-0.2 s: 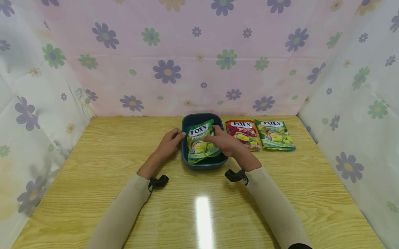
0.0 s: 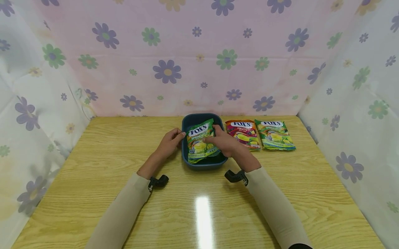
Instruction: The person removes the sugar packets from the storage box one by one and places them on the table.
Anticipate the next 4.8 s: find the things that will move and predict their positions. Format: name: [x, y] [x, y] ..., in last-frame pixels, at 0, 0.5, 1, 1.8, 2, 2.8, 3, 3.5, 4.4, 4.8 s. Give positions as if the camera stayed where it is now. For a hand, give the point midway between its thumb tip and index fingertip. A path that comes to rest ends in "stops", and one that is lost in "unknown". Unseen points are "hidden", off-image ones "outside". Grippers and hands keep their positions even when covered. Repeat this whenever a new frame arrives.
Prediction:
green Fox's candy packet: [203, 142] [202, 141] [203, 137] [204, 134] [206, 134] [215, 138] [218, 139] [223, 142] [235, 146] [240, 149]
right hand: [205, 132] [205, 133] [208, 130] [211, 129] [213, 129] [223, 134] [225, 135] [228, 135] [244, 138] [248, 140]

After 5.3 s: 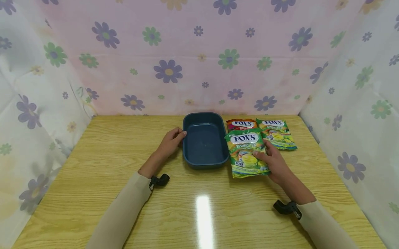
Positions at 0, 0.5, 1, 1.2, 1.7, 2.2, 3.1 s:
green Fox's candy packet: [247, 153] [250, 156] [251, 159] [251, 159] [250, 159] [248, 164] [249, 170]
right hand: [253, 143] [253, 147] [254, 149] [253, 150] [251, 152] [251, 152] [251, 157]

